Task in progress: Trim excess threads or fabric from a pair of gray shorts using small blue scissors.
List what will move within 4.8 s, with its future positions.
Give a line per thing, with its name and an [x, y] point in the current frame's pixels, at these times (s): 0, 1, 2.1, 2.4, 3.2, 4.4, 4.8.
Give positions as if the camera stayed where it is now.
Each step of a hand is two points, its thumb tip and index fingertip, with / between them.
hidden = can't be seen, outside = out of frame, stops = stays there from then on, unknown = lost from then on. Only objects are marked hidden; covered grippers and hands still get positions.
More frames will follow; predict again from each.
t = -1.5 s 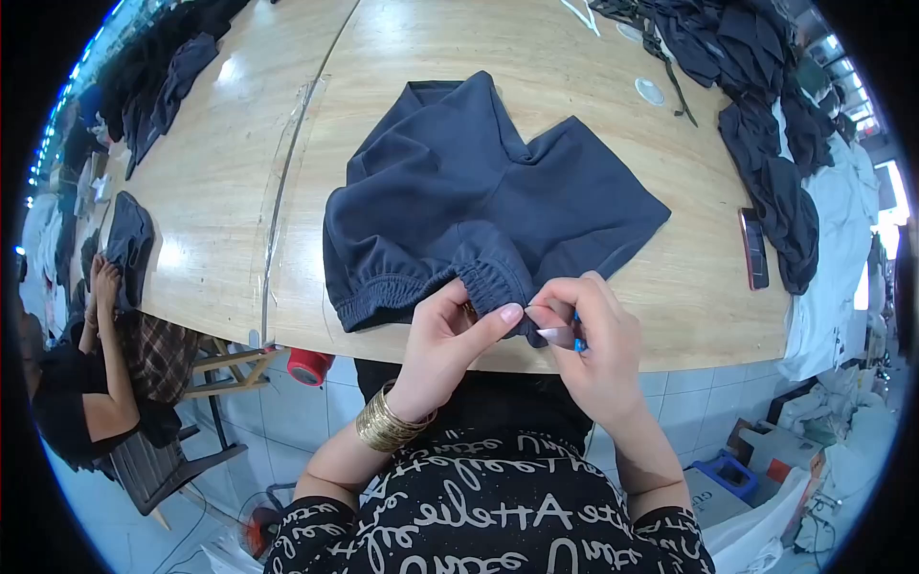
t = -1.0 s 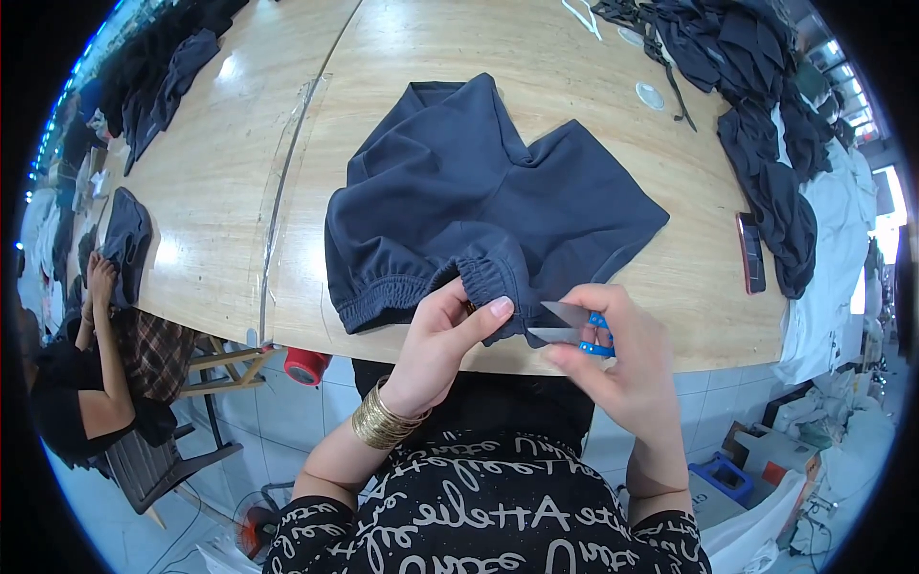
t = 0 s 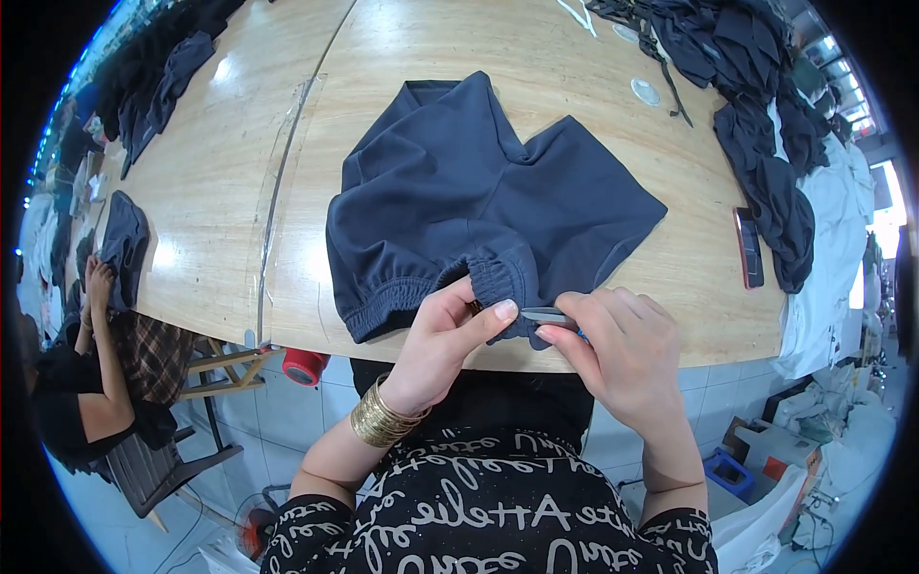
small blue scissors: [563, 320] [595, 347] [601, 315] [546, 334] [589, 310] [579, 297] [579, 300]
left hand: [505, 309]/[519, 283] [501, 315]/[507, 319] [513, 330]/[502, 333] [494, 306]/[503, 330] [487, 297]/[493, 262] [506, 303]/[513, 291] [503, 304]/[514, 290]
right hand: [549, 330]/[568, 309] [541, 350]/[540, 320] [540, 303]/[545, 280] [535, 314]/[536, 297] [536, 305]/[541, 279] [524, 309]/[534, 296] [525, 307]/[537, 296]

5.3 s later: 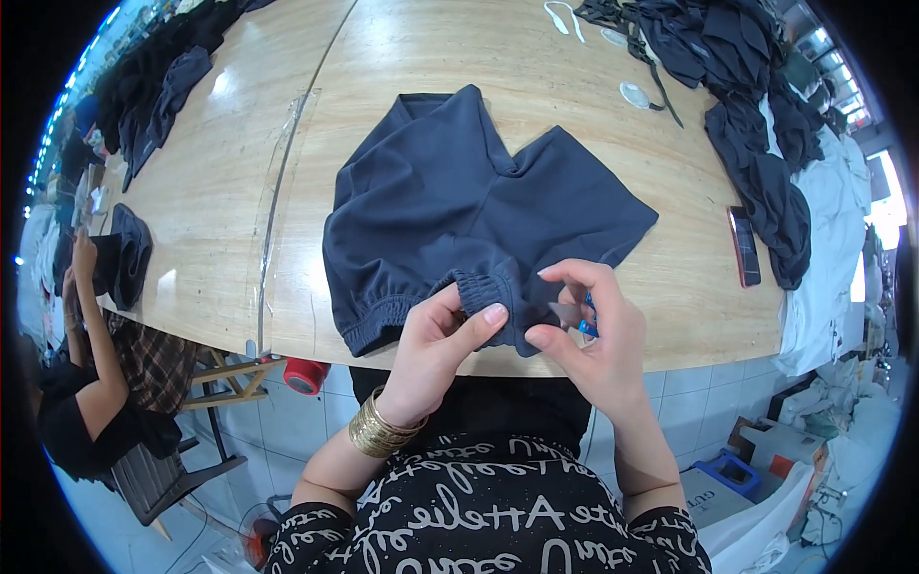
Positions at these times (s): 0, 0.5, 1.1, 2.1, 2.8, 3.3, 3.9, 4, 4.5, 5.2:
small blue scissors: [580, 316] [565, 329] [566, 325] [569, 332] [566, 341] [584, 330] [621, 343] [621, 333] [592, 336] [573, 332]
left hand: [498, 308]/[507, 291] [504, 311]/[508, 303] [510, 307]/[510, 305] [514, 314]/[517, 312] [525, 319]/[528, 317] [512, 293]/[518, 283] [515, 305]/[515, 286] [506, 306]/[509, 277] [512, 299]/[521, 282] [520, 305]/[529, 294]
right hand: [524, 322]/[547, 285] [543, 336]/[565, 304] [557, 333]/[568, 305] [520, 345]/[566, 333] [526, 354]/[569, 338] [537, 355]/[566, 333] [645, 295]/[605, 298] [631, 279]/[590, 269] [558, 355]/[584, 307] [553, 346]/[578, 314]

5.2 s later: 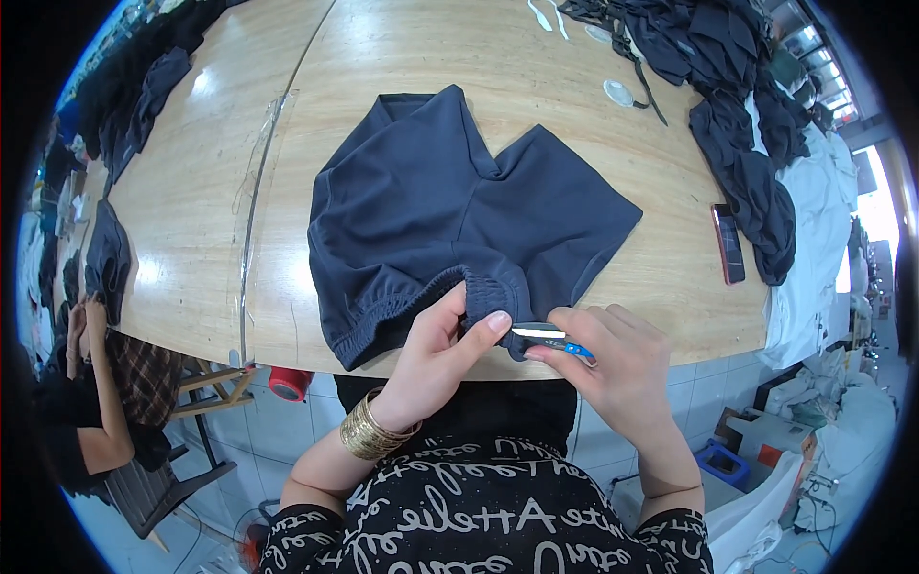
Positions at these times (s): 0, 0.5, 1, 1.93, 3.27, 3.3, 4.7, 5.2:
small blue scissors: [557, 340] [632, 304] [645, 322] [561, 352] [555, 335] [561, 335] [578, 323] [577, 322]
left hand: [503, 314]/[512, 302] [459, 295]/[476, 271] [455, 292]/[473, 269] [499, 311]/[504, 293] [500, 314]/[507, 294] [499, 314]/[506, 293] [487, 306]/[506, 297] [487, 315]/[505, 299]
right hand: [537, 354]/[562, 322] [649, 267]/[622, 274] [609, 318]/[631, 298] [533, 362]/[559, 323] [538, 340]/[555, 319] [539, 340]/[557, 318] [527, 325]/[542, 320] [529, 320]/[543, 309]

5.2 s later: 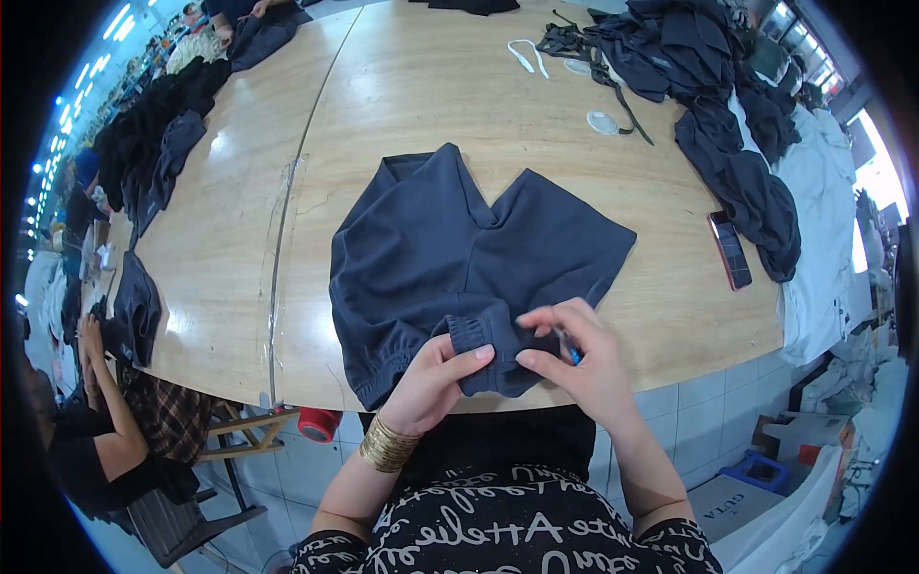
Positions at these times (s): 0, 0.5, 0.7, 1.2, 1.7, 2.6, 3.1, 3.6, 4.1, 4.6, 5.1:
gray shorts: [465, 265] [465, 263] [465, 263] [466, 260] [467, 260] [471, 263] [444, 249] [397, 250] [393, 259] [407, 262] [407, 263]
small blue scissors: [570, 346] [564, 344] [572, 338] [580, 335] [581, 334] [583, 336] [627, 313] [633, 297] [626, 306] [536, 386] [515, 371]
left hand: [486, 347]/[504, 332] [482, 346]/[505, 330] [484, 346]/[505, 332] [495, 344]/[505, 328] [498, 344]/[505, 327] [499, 342]/[513, 329] [401, 299]/[403, 260] [346, 299]/[362, 267] [371, 307]/[381, 268] [435, 330]/[436, 295] [453, 343]/[451, 319]
right hand: [524, 348]/[537, 337] [524, 357]/[535, 346] [532, 354]/[544, 343] [539, 344]/[553, 338] [541, 341]/[557, 336] [544, 342]/[551, 339] [624, 276]/[599, 270] [648, 268]/[627, 252] [633, 275]/[613, 263] [511, 369]/[495, 377] [490, 367]/[477, 372]

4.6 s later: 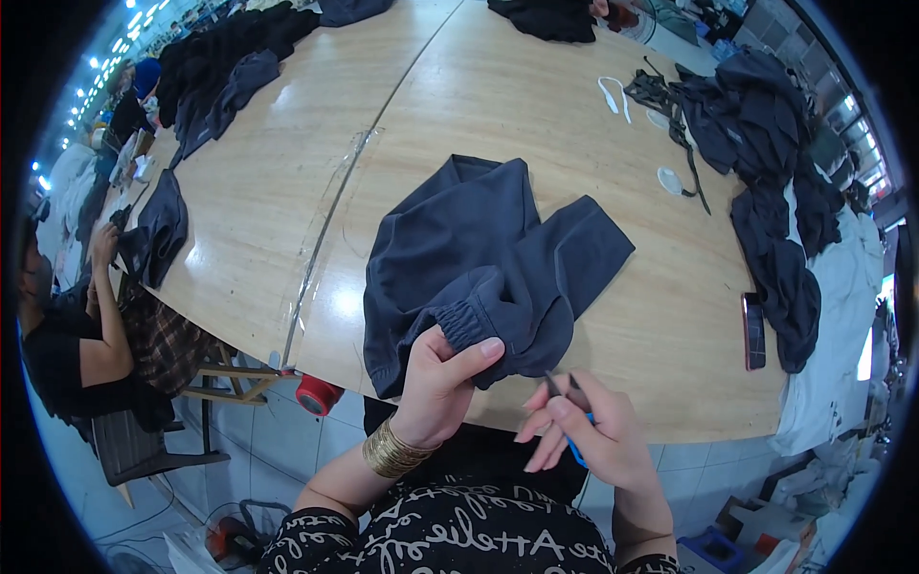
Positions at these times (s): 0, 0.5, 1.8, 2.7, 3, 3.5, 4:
small blue scissors: [573, 416] [557, 398] [561, 396] [563, 406] stops
left hand: [493, 341]/[499, 306] [507, 358]/[509, 334] [512, 368]/[514, 337] [508, 363]/[515, 331] [514, 359]/[518, 336] [513, 371]/[519, 336] [512, 369]/[517, 334]
right hand: [555, 396]/[534, 399] [536, 389]/[518, 391] [540, 390]/[525, 390] stops

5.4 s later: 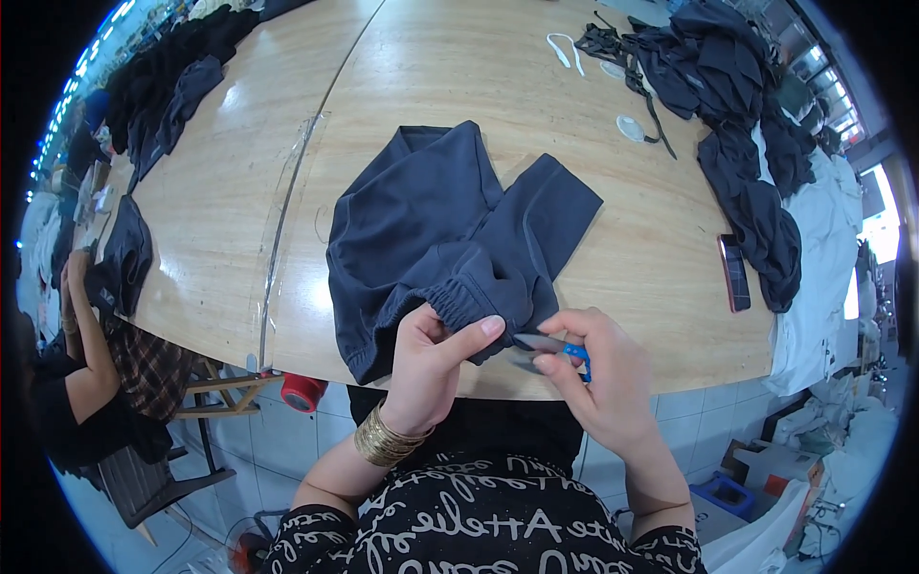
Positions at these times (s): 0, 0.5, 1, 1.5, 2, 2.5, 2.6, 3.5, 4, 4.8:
gray shorts: [447, 243] [461, 243] [482, 244] [484, 243] [493, 243] [481, 245] [478, 243] [477, 240] [477, 242] [515, 229]
small blue scissors: [560, 354] [578, 352] [576, 352] [574, 350] [596, 342] [756, 306] [759, 295] [749, 275] [748, 268] [566, 326]
left hand: [492, 327]/[494, 295] [518, 315]/[533, 292] [535, 313]/[541, 292] [535, 317]/[538, 289] [540, 316]/[546, 291] [492, 321]/[483, 293] [488, 318]/[476, 292] [482, 318]/[471, 292] [483, 317]/[473, 293] [506, 326]/[510, 324]
right hand: [531, 370]/[554, 323] [550, 355]/[564, 342] [556, 353]/[579, 344] [554, 351]/[580, 351] [571, 346]/[590, 340] [756, 296]/[748, 294] [758, 285]/[753, 283] [747, 266]/[744, 267] [746, 263]/[744, 264] [526, 333]/[536, 286]

